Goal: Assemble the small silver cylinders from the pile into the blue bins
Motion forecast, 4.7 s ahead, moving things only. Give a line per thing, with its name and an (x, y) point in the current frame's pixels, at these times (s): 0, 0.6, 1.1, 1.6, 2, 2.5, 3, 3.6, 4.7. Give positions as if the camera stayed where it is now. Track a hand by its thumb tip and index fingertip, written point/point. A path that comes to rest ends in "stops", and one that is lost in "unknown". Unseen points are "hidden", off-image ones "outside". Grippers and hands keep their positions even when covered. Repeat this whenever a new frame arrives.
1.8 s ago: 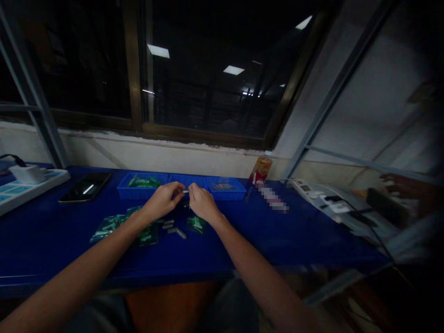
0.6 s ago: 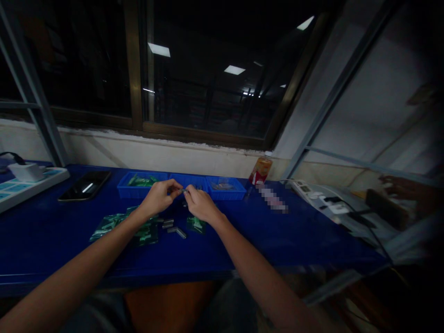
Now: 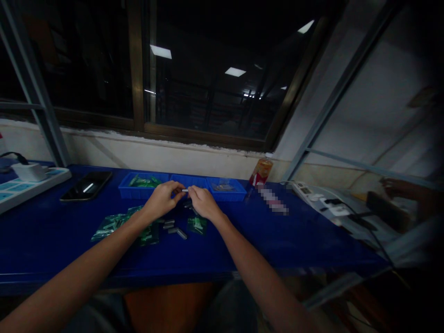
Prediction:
left hand: (184, 192)/(185, 190) (185, 190)/(184, 195) (186, 195)/(188, 193) (181, 186)/(179, 196) (182, 186)/(178, 199) (187, 191)/(189, 186) (184, 190)/(183, 193) (183, 189)/(180, 198) (183, 188)/(184, 192)
right hand: (189, 187)/(188, 197) (188, 189)/(187, 192) (189, 192)/(188, 195) (185, 195)/(183, 191) (183, 194)/(184, 196) (190, 188)/(192, 194) (187, 189)/(188, 196) (183, 196)/(188, 203) (185, 193)/(186, 198)

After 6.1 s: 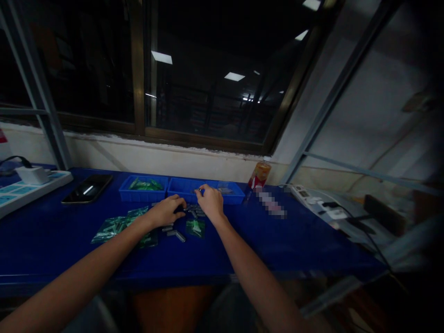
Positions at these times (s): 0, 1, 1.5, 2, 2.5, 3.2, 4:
left hand: (184, 213)/(186, 209) (178, 202)/(181, 200) (180, 192)/(180, 196) (181, 192)/(181, 195) (182, 193)/(183, 194) stops
right hand: (197, 190)/(200, 190) (189, 192)/(189, 193) (181, 201)/(182, 199) (183, 199)/(183, 197) (185, 194)/(184, 193) (186, 192)/(184, 196) (186, 191)/(185, 197)

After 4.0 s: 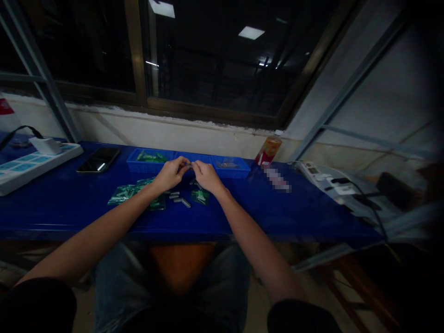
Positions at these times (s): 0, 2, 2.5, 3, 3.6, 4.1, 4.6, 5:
small silver cylinder: (191, 165) (198, 178) (196, 176) (186, 166) (181, 163) (185, 162) stops
left hand: (188, 167)/(190, 164) (193, 177)/(195, 175) (194, 177)/(196, 176) (186, 166)/(186, 168) (179, 158)/(180, 161) (182, 161)/(182, 163) (182, 159)/(180, 166) (182, 162)/(182, 160)

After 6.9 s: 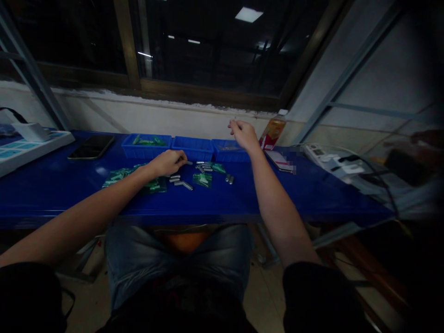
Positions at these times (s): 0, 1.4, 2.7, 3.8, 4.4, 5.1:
small silver cylinder: (189, 163) (186, 156) (188, 144) (188, 144) (187, 145) hidden
left hand: (184, 162)/(185, 163) (184, 157)/(186, 156) (183, 145)/(185, 145) (186, 147)/(188, 142) (185, 147)/(182, 157) (179, 172)/(179, 172)
right hand: (233, 118)/(230, 129) (195, 140)/(197, 149) (187, 150)/(187, 143) (191, 143)/(191, 150) (189, 148)/(190, 150) (204, 142)/(204, 141)

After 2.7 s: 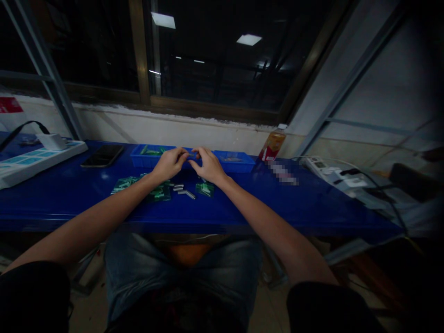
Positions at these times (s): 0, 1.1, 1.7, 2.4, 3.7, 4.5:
left hand: (187, 155)/(189, 156) (190, 158)/(192, 153) (189, 157)/(186, 166) (182, 181)/(182, 181) (187, 164)/(191, 158) (188, 158)/(187, 162)
right hand: (190, 160)/(191, 154) (195, 154)/(194, 160) (192, 158)/(193, 161) (207, 153)/(207, 152) (192, 160)/(193, 164) (192, 160)/(190, 161)

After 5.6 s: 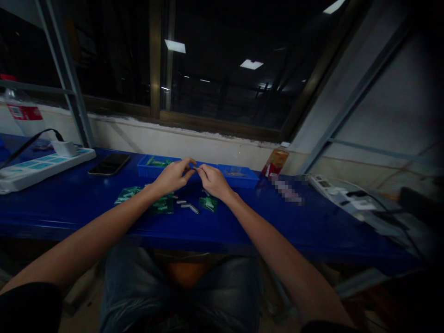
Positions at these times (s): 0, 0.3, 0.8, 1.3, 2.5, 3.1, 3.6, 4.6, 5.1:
small green plastic bag: (208, 203) (208, 203) (208, 203) (208, 203) (202, 168) (180, 152) (141, 148) hidden hidden
left hand: (194, 171)/(197, 166) (194, 168)/(193, 170) (204, 194)/(203, 191) (200, 197)/(200, 197) (198, 174)/(196, 173) (178, 153)/(178, 151) (141, 146)/(136, 140) (156, 162)/(150, 160) (182, 166)/(180, 161)
right hand: (198, 170)/(198, 175) (197, 171)/(196, 170) (211, 166)/(213, 169) (213, 168)/(213, 168) (203, 166)/(203, 161) (194, 176)/(193, 171) (198, 171)/(197, 170) (193, 186)/(192, 182) (200, 192)/(191, 185)

